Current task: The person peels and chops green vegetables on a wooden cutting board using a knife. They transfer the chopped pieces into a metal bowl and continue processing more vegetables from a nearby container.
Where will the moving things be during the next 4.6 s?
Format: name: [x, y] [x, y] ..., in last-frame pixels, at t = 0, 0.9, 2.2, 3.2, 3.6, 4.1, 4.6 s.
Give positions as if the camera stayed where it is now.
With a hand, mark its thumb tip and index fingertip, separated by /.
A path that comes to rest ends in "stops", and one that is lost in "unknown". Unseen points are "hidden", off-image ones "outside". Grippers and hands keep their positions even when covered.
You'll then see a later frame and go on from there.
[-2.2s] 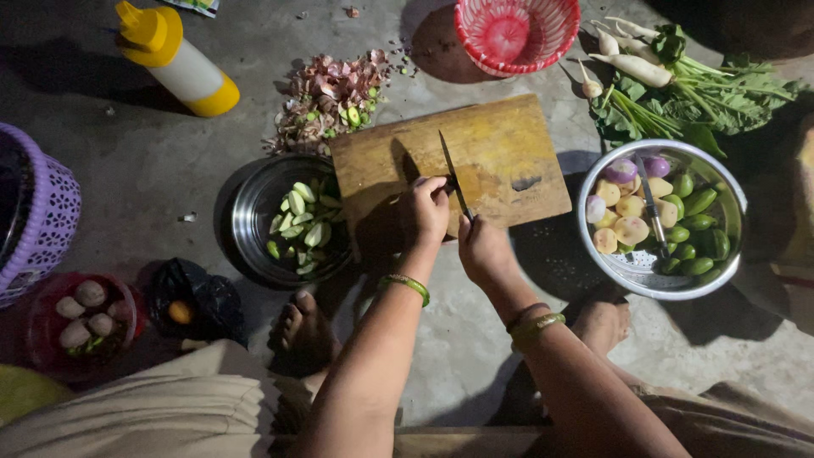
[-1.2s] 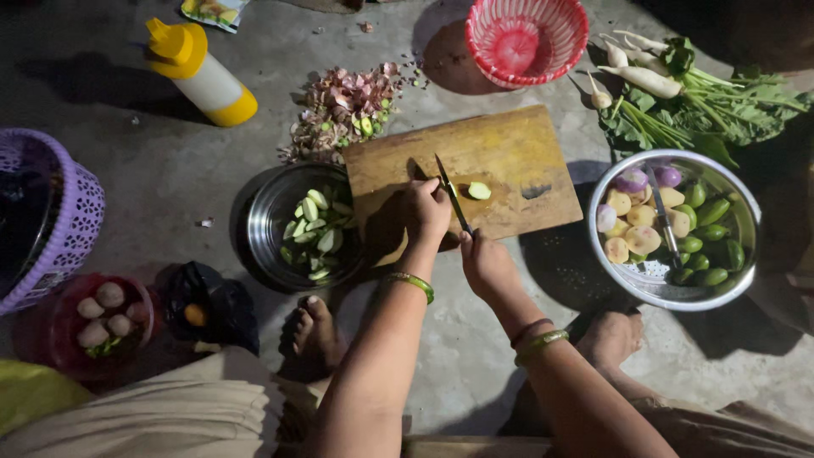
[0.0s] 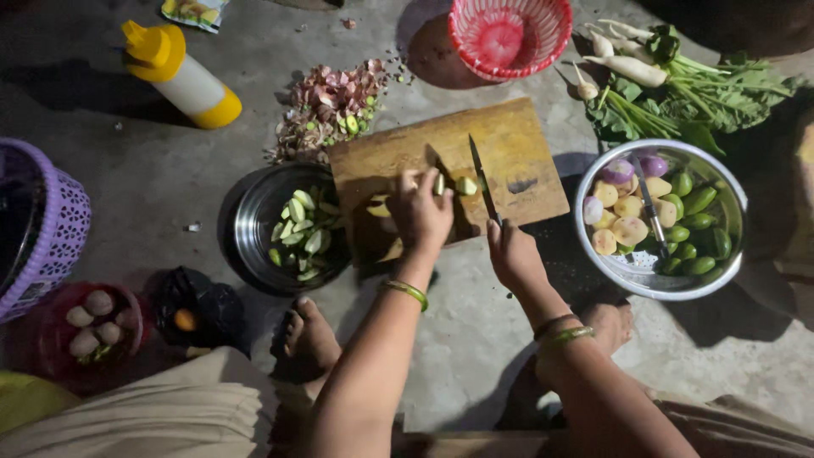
black kitchen knife: [485, 186] [477, 192] [716, 192] [638, 231] [603, 225] [453, 187] [450, 184]
small green gourd: [438, 184] [466, 182] [416, 191] [395, 194] stops
left hand: [446, 191]/[432, 172] [463, 200]/[466, 184] [480, 209]/[467, 170] [486, 228]/[488, 199] [479, 219]/[477, 199] [435, 202]/[438, 187] [433, 197]/[437, 185]
right hand: [488, 225]/[497, 235] [481, 227]/[491, 238] [678, 243]/[706, 240] [602, 241]/[620, 240] [558, 232]/[573, 221] [456, 226]/[460, 231] [458, 223]/[465, 233]

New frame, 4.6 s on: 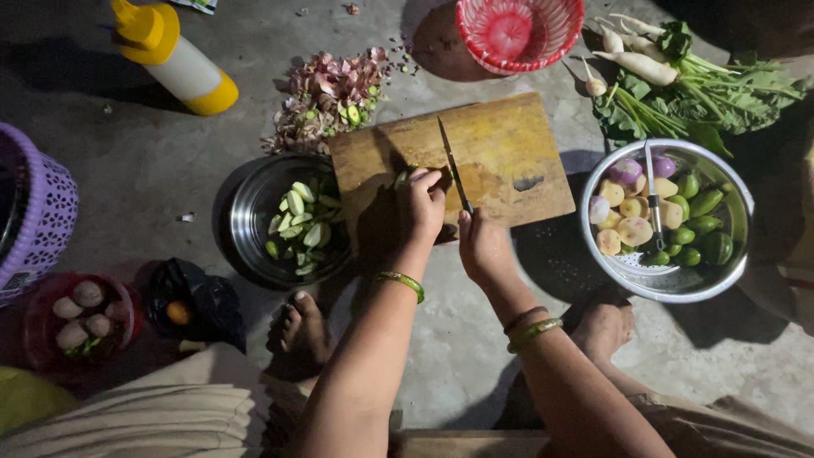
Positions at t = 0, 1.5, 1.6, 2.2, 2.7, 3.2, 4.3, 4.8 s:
black kitchen knife: [454, 173] [450, 190] [449, 190] [501, 180] [526, 185] [522, 187] [470, 190] [526, 189]
small green gourd: [443, 179] [437, 183] [436, 183] [429, 175] [428, 173] [425, 180] [425, 180] [418, 177]
left hand: [436, 186]/[440, 173] [435, 185]/[433, 184] [435, 185]/[434, 178] [441, 179]/[433, 163] [474, 178]/[476, 163] [496, 172]/[488, 168] [462, 181]/[455, 187] [469, 189]/[473, 173]
right hand: [462, 214]/[469, 224] [459, 230]/[468, 239] [459, 230]/[467, 239] [499, 226]/[503, 234] [523, 224]/[523, 242] [519, 225]/[516, 242] [475, 223]/[484, 234] [521, 230]/[517, 246]

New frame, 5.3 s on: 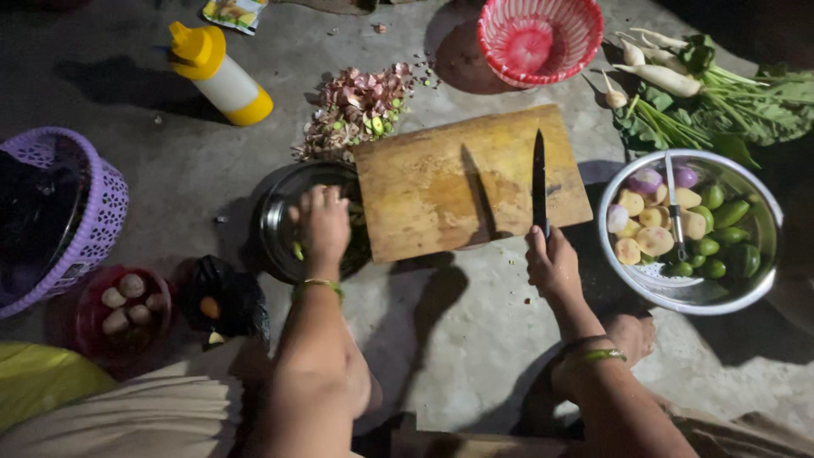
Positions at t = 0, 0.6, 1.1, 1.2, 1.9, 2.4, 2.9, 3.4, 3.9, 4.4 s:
black kitchen knife: [539, 187] [741, 208] [681, 199] [662, 197] [763, 197] [423, 154] [549, 192] [674, 229] [487, 147] [526, 179]
white-handled peeler: [673, 205] [673, 205] hidden hidden hidden hidden hidden hidden [419, 166] hidden
left hand: [347, 204]/[339, 192] [374, 216]/[355, 197] [373, 217]/[355, 200] [373, 218]/[354, 201] [379, 206]/[360, 190] [423, 223]/[420, 185] [459, 213]/[460, 190] [436, 202]/[414, 165] [430, 211]/[432, 206] [59, 196]/[30, 218]
right hand: [536, 229]/[534, 242] [683, 238]/[710, 245] [650, 251]/[681, 240] [634, 257]/[670, 237] [679, 254]/[711, 247] [423, 202]/[432, 182] [596, 192]/[608, 184] [663, 241]/[688, 244] [456, 196]/[466, 202] [498, 226]/[498, 230]

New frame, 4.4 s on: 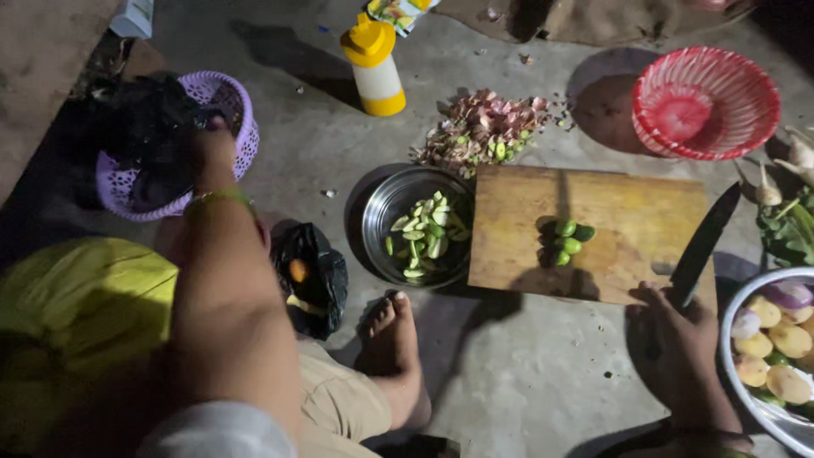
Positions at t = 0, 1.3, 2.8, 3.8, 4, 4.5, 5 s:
black kitchen knife: [700, 252] [540, 269] [538, 261] [531, 261] [528, 258] [524, 254] [571, 276]
small green gourd: hidden [523, 259] [525, 247] [517, 242] [516, 241] [519, 242] [523, 237]
left hand: [228, 124]/[199, 136] [522, 267]/[523, 252] [528, 247]/[523, 239] [517, 242]/[514, 234] [515, 242]/[512, 236] [514, 244]/[512, 237] [531, 245]/[525, 231]
right hand: [645, 289]/[641, 293] [549, 314]/[552, 321] [542, 302]/[550, 308] [534, 302]/[544, 310] [532, 302]/[543, 307] [531, 297]/[540, 301] [568, 315]/[578, 321]

